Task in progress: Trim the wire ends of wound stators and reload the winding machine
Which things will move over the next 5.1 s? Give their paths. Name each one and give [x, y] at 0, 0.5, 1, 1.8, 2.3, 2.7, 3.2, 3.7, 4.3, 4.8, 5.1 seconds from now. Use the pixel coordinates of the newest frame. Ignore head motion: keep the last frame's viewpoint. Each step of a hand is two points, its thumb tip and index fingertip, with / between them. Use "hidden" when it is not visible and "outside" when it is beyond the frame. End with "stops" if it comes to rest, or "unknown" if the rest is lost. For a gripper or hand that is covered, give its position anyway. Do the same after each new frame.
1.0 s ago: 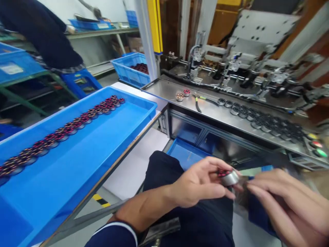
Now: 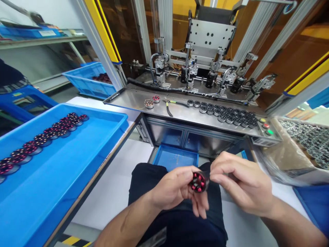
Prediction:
red-wound stator: [198, 182] [196, 174] [188, 164] [195, 175] [194, 175] [194, 179] [184, 192] [140, 164] [143, 164] [178, 165] [178, 168]
wire cutters with green and black handles: [169, 104] [169, 104] [169, 104] [169, 104] [169, 104] [169, 104] [169, 104] [168, 104] [185, 151] [196, 193] [195, 191]
left hand: [194, 172]/[209, 186] [199, 186]/[194, 166] [193, 178]/[182, 168] [199, 193]/[197, 165] [198, 189]/[198, 166] [195, 187]/[199, 172] [183, 200]/[194, 189] [144, 170]/[141, 156] [143, 162]/[145, 157] [182, 172]/[181, 157] [182, 175]/[182, 160]
right hand: [214, 174]/[212, 182] [210, 169]/[207, 176] [193, 175]/[194, 188] [199, 181]/[201, 168] [205, 177]/[207, 182] [212, 175]/[217, 182] [204, 180]/[207, 190] [162, 112]/[168, 104] [186, 169]/[180, 151] [197, 203]/[188, 179] [196, 203]/[187, 180]

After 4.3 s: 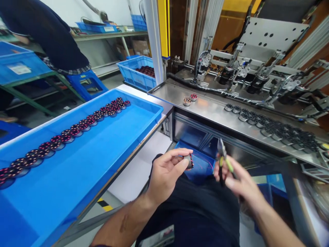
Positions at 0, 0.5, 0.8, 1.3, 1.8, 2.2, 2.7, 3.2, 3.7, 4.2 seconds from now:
red-wound stator: [188, 162] [226, 174] [227, 178] [227, 179] [228, 182] [229, 183] [233, 189] [228, 187] stops
wire cutters with green and black handles: [224, 158] [240, 210] [239, 208] [236, 207] [235, 206] [237, 205] [237, 202] [249, 215] [245, 218] [243, 216]
left hand: [189, 160]/[189, 155] [228, 183]/[225, 166] [228, 186]/[228, 170] [225, 184]/[227, 172] [223, 183]/[231, 179] [223, 187]/[233, 181] [226, 193]/[237, 187] [221, 194]/[235, 187] [220, 190]/[236, 181] [218, 190]/[235, 179]
right hand: [226, 178]/[218, 157] [231, 219]/[229, 191] [231, 219]/[229, 192] [230, 218]/[228, 192] [231, 218]/[228, 189] [232, 215]/[231, 188] [232, 211]/[232, 188] [249, 235]/[245, 200] [249, 245]/[246, 205] [245, 240]/[237, 201]

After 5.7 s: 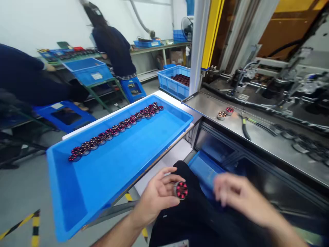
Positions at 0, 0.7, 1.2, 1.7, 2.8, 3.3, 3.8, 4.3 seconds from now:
red-wound stator: [181, 190] [141, 120] [152, 109] hidden hidden hidden hidden hidden
copper-wound stator: [222, 115] [222, 115] [222, 115] [221, 115] outside [270, 238] [273, 242] [273, 236]
left hand: [180, 201]/[174, 169] [143, 117]/[140, 115] [160, 115]/[154, 106] [224, 120]/[225, 108] outside/[294, 235] outside/[297, 238] outside/[287, 223] outside/[278, 215]

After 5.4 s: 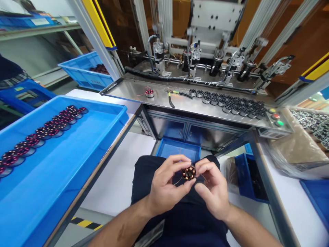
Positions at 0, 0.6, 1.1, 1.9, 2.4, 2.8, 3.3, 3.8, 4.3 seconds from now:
copper-wound stator: [189, 173] [189, 174] [185, 168] [189, 171] [189, 170] [192, 175] [193, 171] [194, 165] [194, 162]
left hand: [193, 181]/[193, 165] [192, 180]/[192, 165] [193, 177]/[189, 160] [195, 181]/[194, 162] [197, 182]/[193, 161] [199, 191]/[197, 166] [203, 184]/[190, 164] [190, 170]/[195, 161] [192, 168]/[196, 158]
right hand: [196, 179]/[198, 178] [199, 165]/[199, 168] [197, 171]/[198, 174] [201, 171]/[199, 174] [201, 182]/[203, 164] [199, 191]/[195, 183] [204, 174]/[202, 173] [207, 168]/[203, 170] [205, 166]/[202, 170]

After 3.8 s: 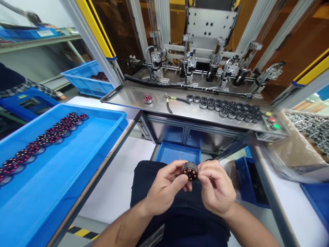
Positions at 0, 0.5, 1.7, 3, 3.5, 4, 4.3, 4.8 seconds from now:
copper-wound stator: [190, 172] [190, 169] [194, 178] [186, 195] [182, 186] [186, 186] [181, 186] [185, 174]
left hand: [185, 176]/[192, 167] [187, 175]/[192, 164] [181, 179]/[191, 168] [174, 199]/[183, 173] [177, 217]/[183, 179] [183, 194]/[193, 181] [163, 179]/[172, 174] [189, 190]/[183, 163]

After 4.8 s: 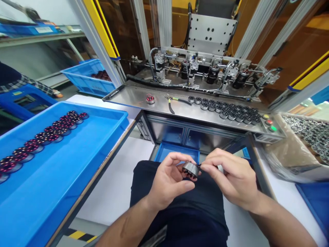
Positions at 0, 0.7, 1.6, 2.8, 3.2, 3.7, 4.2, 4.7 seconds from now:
copper-wound stator: [191, 172] [186, 162] [199, 176] [196, 188] [165, 159] [147, 159] [162, 159] [184, 167]
wire cutters with green and black handles: [172, 100] [172, 100] [172, 100] [172, 100] [172, 100] [171, 101] [199, 173] [202, 191]
left hand: [195, 186]/[188, 161] [187, 173]/[179, 162] [204, 188]/[203, 164] [193, 194]/[205, 185] [168, 166]/[166, 154] [147, 160]/[148, 153] [165, 163]/[164, 151] [188, 175]/[186, 159]
right hand: [204, 165]/[201, 172] [192, 173]/[193, 184] [200, 184]/[204, 168] [211, 184]/[211, 190] [178, 111]/[181, 102] [168, 105]/[172, 103] [198, 185]/[194, 160] [203, 203]/[195, 179]

